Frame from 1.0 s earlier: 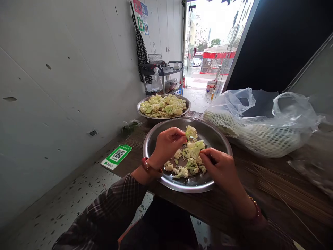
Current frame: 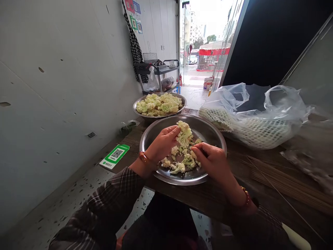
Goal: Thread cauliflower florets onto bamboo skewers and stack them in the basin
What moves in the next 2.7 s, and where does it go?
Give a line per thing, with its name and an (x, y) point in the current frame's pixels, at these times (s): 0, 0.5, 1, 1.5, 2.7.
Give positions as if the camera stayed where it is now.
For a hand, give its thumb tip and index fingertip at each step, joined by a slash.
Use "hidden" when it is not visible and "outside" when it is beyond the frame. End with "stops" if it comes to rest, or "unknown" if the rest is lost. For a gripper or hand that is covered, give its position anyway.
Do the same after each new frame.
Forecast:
bamboo skewer with cauliflower: (188, 144) (194, 142) (196, 142) (203, 138) (193, 144)
pale cauliflower floret: (183, 128) (190, 128) (193, 130) (205, 127) (193, 134)
left hand: (184, 127)/(187, 133) (191, 128)/(195, 134) (196, 132)/(197, 138) (192, 129)/(193, 132) (179, 132)/(180, 127)
right hand: (194, 148)/(193, 154) (198, 148)/(193, 149) (200, 148)/(197, 154) (205, 141)/(202, 148) (197, 147)/(198, 156)

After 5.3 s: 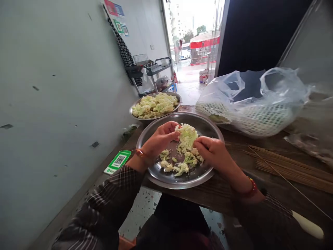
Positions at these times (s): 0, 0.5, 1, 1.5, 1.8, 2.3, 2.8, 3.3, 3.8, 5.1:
bamboo skewer with cauliflower: (191, 141) (199, 133) (198, 134) (198, 133) (195, 136) (189, 141) stops
small white cauliflower floret: (182, 130) (190, 122) (189, 124) (189, 122) (185, 126) hidden hidden hidden hidden hidden
long-stemmed cauliflower floret: (182, 169) (182, 169) (182, 169) (181, 148) (173, 133) (170, 129) (167, 128) (174, 127) (175, 124) (176, 123)
left hand: (182, 132)/(181, 128) (184, 141)/(183, 142) (182, 166)/(189, 164) (185, 148)/(184, 147) (176, 130)/(176, 125) (175, 129)/(176, 125) (170, 125)/(165, 126) (173, 125)/(170, 126) (174, 126)/(171, 126) (175, 129)/(176, 131)
right hand: (195, 143)/(196, 152) (202, 137)/(200, 143) (201, 138)/(200, 144) (202, 137)/(200, 145) (199, 141)/(198, 147) (194, 146)/(196, 154) (194, 146)/(195, 154) (194, 146)/(196, 154) (194, 146)/(196, 154) (196, 145)/(199, 154)

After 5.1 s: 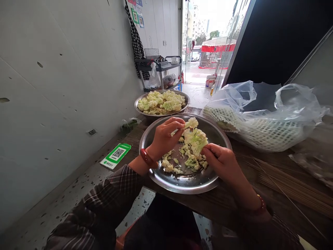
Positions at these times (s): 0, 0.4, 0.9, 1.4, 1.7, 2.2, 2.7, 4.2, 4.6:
bamboo skewer with cauliflower: (199, 144) (200, 143) (206, 136) (207, 138) (201, 135) (203, 138) (207, 139) (203, 141) (202, 142)
long-stemmed cauliflower floret: (191, 124) (195, 126) (203, 118) (207, 117) (197, 112) (198, 114) (200, 115) (196, 114) (195, 114)
left hand: (185, 130)/(186, 132) (187, 131)/(187, 136) (187, 124)/(189, 122) (211, 132)/(207, 123) (205, 125)/(198, 119) (211, 131)/(200, 124) (215, 138)/(201, 126) (199, 119)/(190, 116) (188, 113)/(190, 121)
right hand: (203, 150)/(205, 160) (204, 150)/(206, 160) (208, 144)/(205, 149) (206, 144)/(202, 147) (206, 146)/(201, 150) (209, 148)/(203, 151) (210, 148)/(206, 155) (208, 149)/(204, 156) (207, 149)/(205, 157)

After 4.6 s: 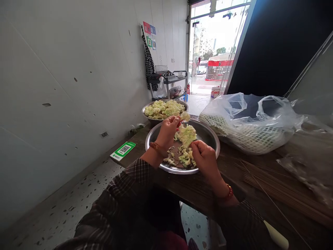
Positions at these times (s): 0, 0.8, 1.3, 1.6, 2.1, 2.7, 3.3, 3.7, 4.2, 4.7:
bamboo skewer with cauliflower: (189, 139) (188, 139) (187, 137) (189, 138) (192, 135) (198, 134) (205, 129) stops
long-stemmed cauliflower floret: (185, 117) (185, 123) (185, 121) (187, 122) (191, 122) (198, 121) hidden hidden hidden hidden
left hand: (179, 116)/(180, 122) (186, 123)/(186, 125) (181, 118)/(182, 122) (187, 121)/(183, 125) (190, 120)/(189, 125) (190, 127)/(187, 130) (188, 150)/(187, 152) (185, 155)/(186, 155) (185, 134)/(189, 127) (189, 150)/(193, 148)
right hand: (192, 144)/(191, 151) (190, 145)/(190, 151) (191, 144)/(187, 144) (192, 144)/(187, 145) (194, 143)/(191, 146) (201, 141)/(198, 144) (207, 137)/(205, 140) stops

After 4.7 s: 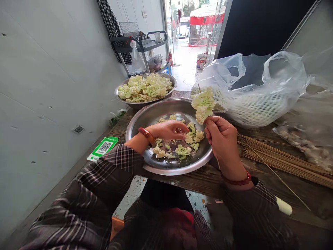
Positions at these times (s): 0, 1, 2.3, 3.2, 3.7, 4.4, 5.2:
bamboo skewer with cauliflower: (204, 110) (202, 111) (187, 120) (187, 121) (187, 122) (187, 120) (205, 109)
thin green-stemmed floret: hidden (180, 122) (171, 100) (170, 100) (173, 103) (174, 110) (193, 92)
left hand: (185, 137)/(189, 133) (179, 125)/(181, 122) (171, 102)/(169, 101) (168, 101)/(167, 102) (173, 106)/(171, 107) (175, 103)/(177, 109) (183, 130)/(182, 128)
right hand: (207, 121)/(205, 123) (204, 122)/(202, 127) (194, 130)/(191, 136) (194, 131)/(191, 137) (194, 131)/(192, 137) (193, 130)/(193, 137) (207, 119)/(207, 123)

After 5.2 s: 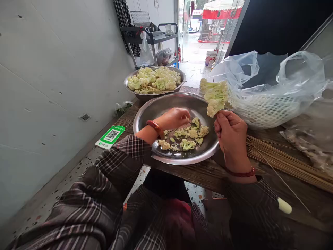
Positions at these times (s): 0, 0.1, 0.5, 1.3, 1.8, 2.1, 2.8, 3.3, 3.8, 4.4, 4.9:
bamboo skewer with cauliflower: (216, 103) (215, 103) (213, 103) (213, 103) (214, 104) (213, 102) (213, 102) (211, 104) (208, 105) (196, 113) (194, 115)
slim pale cauliflower floret: hidden hidden hidden hidden hidden hidden (173, 129) (188, 97) (184, 100) (175, 91) (177, 95)
left hand: (190, 124)/(189, 122) (182, 133)/(184, 130) (184, 135)/(184, 135) (182, 121)/(185, 119) (176, 134)/(176, 133) (176, 138)/(174, 137) (171, 134)/(176, 132) (183, 99)/(189, 91) (188, 101)/(187, 98) (177, 93)/(175, 89) (180, 96)/(181, 90)
right hand: (217, 113)/(216, 118) (217, 113)/(215, 118) (215, 115)/(213, 118) (215, 115)/(214, 120) (215, 115)/(213, 120) (215, 114)/(212, 119) (215, 116)/(211, 119) (213, 114)/(210, 120) (210, 117)/(208, 123) (203, 123)/(200, 127) (201, 124)/(199, 129)

